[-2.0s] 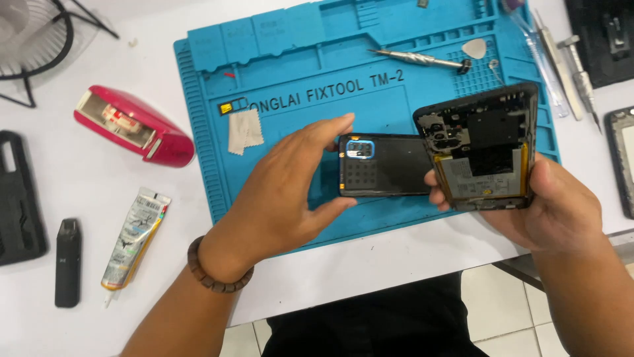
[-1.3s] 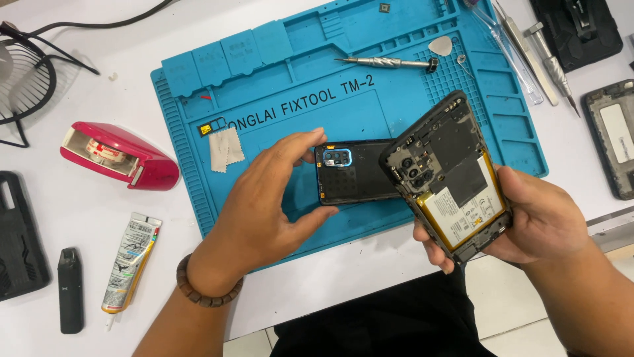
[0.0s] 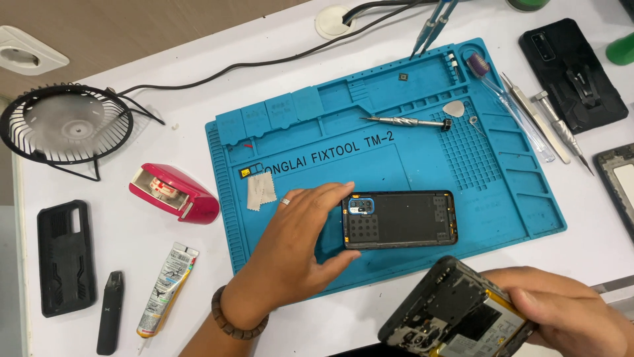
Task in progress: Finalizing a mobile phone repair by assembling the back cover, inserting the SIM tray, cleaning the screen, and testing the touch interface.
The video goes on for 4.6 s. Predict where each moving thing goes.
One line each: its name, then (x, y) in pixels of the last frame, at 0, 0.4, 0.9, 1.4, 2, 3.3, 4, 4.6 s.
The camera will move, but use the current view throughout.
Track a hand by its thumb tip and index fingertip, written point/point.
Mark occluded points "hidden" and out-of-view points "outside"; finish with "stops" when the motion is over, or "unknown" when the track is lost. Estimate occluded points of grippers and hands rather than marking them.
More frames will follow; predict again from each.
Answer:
black vivo smartphone: (460, 317) (451, 262) (412, 219) (443, 197) (492, 197) (395, 219) (378, 238) (379, 240)
blue phone back cover: (399, 219) (390, 218) (346, 224) (385, 222) (391, 220) (348, 220) (368, 220) (376, 231)
left hand: (359, 254)/(352, 188) (357, 254)/(347, 184) (361, 260)/(343, 186) (359, 259)/(340, 187) (358, 250)/(352, 197) (362, 248)/(349, 188) (348, 230)/(354, 224) (348, 241)/(355, 230)
right hand: (503, 265)/(451, 272) (502, 254)/(438, 281) (431, 255)/(424, 197) (489, 232)/(457, 183) (529, 216)/(458, 181) (413, 250)/(423, 201) (389, 258)/(400, 234) (400, 234)/(396, 219)

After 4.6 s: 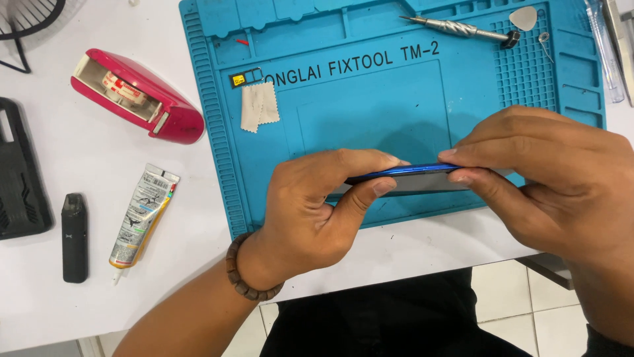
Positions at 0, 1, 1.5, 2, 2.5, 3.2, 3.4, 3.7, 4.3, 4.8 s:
black vivo smartphone: (424, 181) (434, 158) (398, 212) (392, 207) (394, 196) (378, 180) (365, 181) (382, 175) (384, 174) (395, 169)
blue phone back cover: (421, 170) (436, 147) (398, 208) (392, 204) (394, 194) (378, 178) (365, 178) (382, 174) (385, 173) (395, 167)
left hand: (387, 180)/(397, 166) (384, 164)/(386, 148) (375, 218)/(387, 197) (380, 219)/(386, 196) (374, 214)/(379, 184) (384, 188)/(386, 171) (394, 211)/(383, 160) (374, 181)/(374, 174) (395, 192)/(392, 168) (387, 177)/(388, 166)
right hand: (448, 176)/(445, 155) (499, 162)/(496, 149) (392, 217)/(408, 192) (402, 196)/(401, 176) (407, 194)/(411, 167) (385, 175)/(392, 160) (383, 173)/(394, 159) (380, 174)/(383, 162) (394, 173)/(400, 162) (406, 172)/(408, 154)

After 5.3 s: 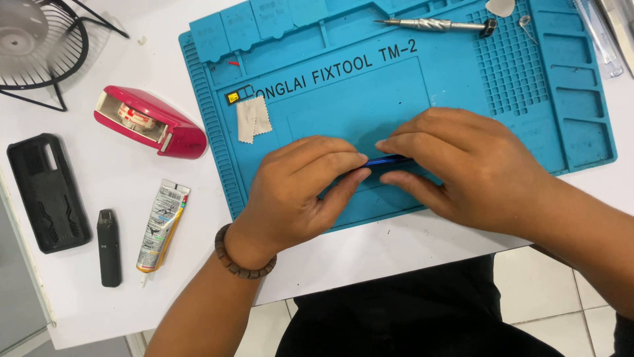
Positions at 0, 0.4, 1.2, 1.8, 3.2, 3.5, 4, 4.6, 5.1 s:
black vivo smartphone: (384, 162) (389, 168) (436, 163) (469, 167) (380, 167) (392, 188) (393, 178) (401, 180) (400, 176)
blue phone back cover: (384, 160) (389, 167) (436, 161) (469, 163) (381, 161) (393, 184) (393, 175) (401, 178) (400, 174)
left hand: (370, 171)/(365, 164) (386, 172)/(382, 169) (419, 169)/(418, 159) (440, 175)/(445, 161) (342, 184)/(352, 165) (381, 197)/(381, 183) (364, 186)/(371, 170) (389, 185)/(392, 180) (396, 182)/(394, 175)
right hand: (383, 179)/(384, 148) (393, 171)/(394, 164) (424, 180)/(429, 149) (475, 171)/(482, 143) (411, 179)/(396, 167) (399, 195)/(392, 172) (413, 186)/(406, 169) (400, 185)/(394, 171) (403, 181)/(401, 168)

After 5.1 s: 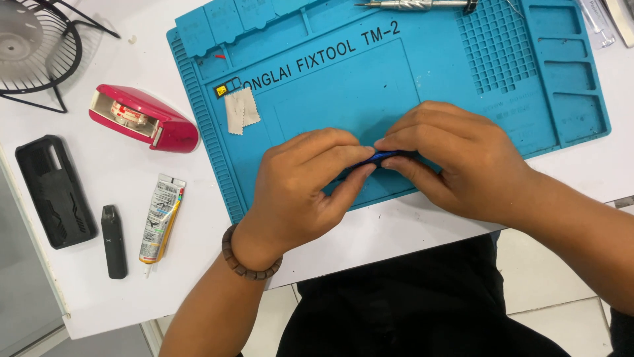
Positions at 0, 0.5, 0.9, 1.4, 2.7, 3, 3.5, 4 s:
black vivo smartphone: (378, 158) (392, 155) (414, 149) (420, 149) (377, 45) (376, 38) stops
blue phone back cover: (378, 156) (392, 150) (414, 147) (418, 143) (315, 31) (313, 20) (310, 15) (309, 8)
left hand: (374, 163)/(372, 157) (375, 166)/(371, 154) (406, 158)/(400, 144) (409, 163)/(399, 146) (179, 75)/(188, 69) (204, 95)/(207, 97) (206, 92)/(217, 95) (214, 96)/(214, 96)
right hand: (383, 163)/(380, 150) (410, 168)/(411, 131) (419, 151)/(420, 142) (419, 162)/(421, 135) (386, 112)/outside (388, 110)/outside (388, 118)/outside (389, 118)/(391, 0)

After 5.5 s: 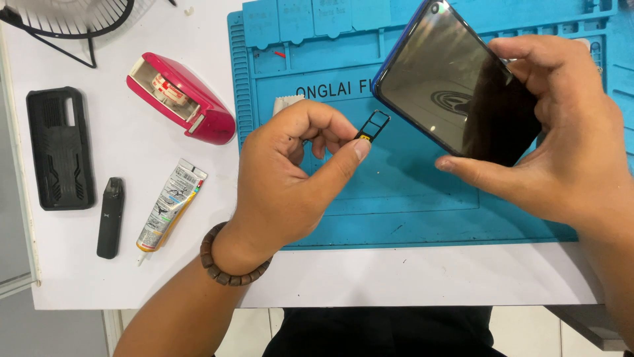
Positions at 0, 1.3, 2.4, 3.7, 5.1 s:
black vivo smartphone: (459, 86) (455, 90) (447, 113) (363, 124) (395, 126)
blue phone back cover: (398, 46) (389, 54) (449, 57) hidden (389, 51)
SIM tray with yellow card: (372, 127) (372, 128) (377, 145) hidden hidden
left hand: (361, 144)/(351, 139) (360, 142)/(352, 140) (358, 149)/(354, 98) (352, 160)/(307, 52) (339, 170)/(334, 61)
right hand: (441, 167)/(501, 46) (438, 168)/(501, 48) (432, 177)/(508, 73) (425, 219)/(424, 112) (438, 222)/(437, 125)

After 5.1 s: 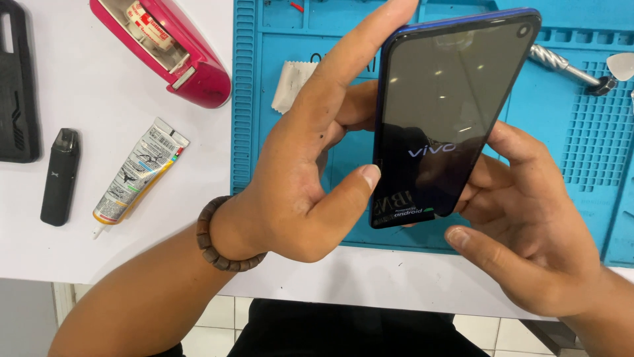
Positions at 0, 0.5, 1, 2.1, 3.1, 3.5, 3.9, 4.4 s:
black vivo smartphone: (443, 119) (450, 120) (451, 130) (450, 154) (430, 153) (460, 110) (480, 98) (485, 104)
blue phone back cover: (461, 20) (470, 19) (470, 27) (470, 67) (421, 59) (491, 65) (495, 65) (494, 73)
left hand: (370, 164)/(390, 19) (386, 145)/(392, 23) (391, 170)/(397, 19) (412, 187)/(419, 42) (393, 136)/(395, 35) (381, 124)/(368, 41) (388, 113)/(392, 74) (385, 111)/(396, 72)
right hand: (459, 234)/(486, 125) (460, 232)/(479, 120) (510, 204)/(476, 134) (498, 176)/(487, 219) (484, 177)/(451, 155) (632, 101)/(503, 93) (625, 88)/(543, 73) outside/(548, 78)

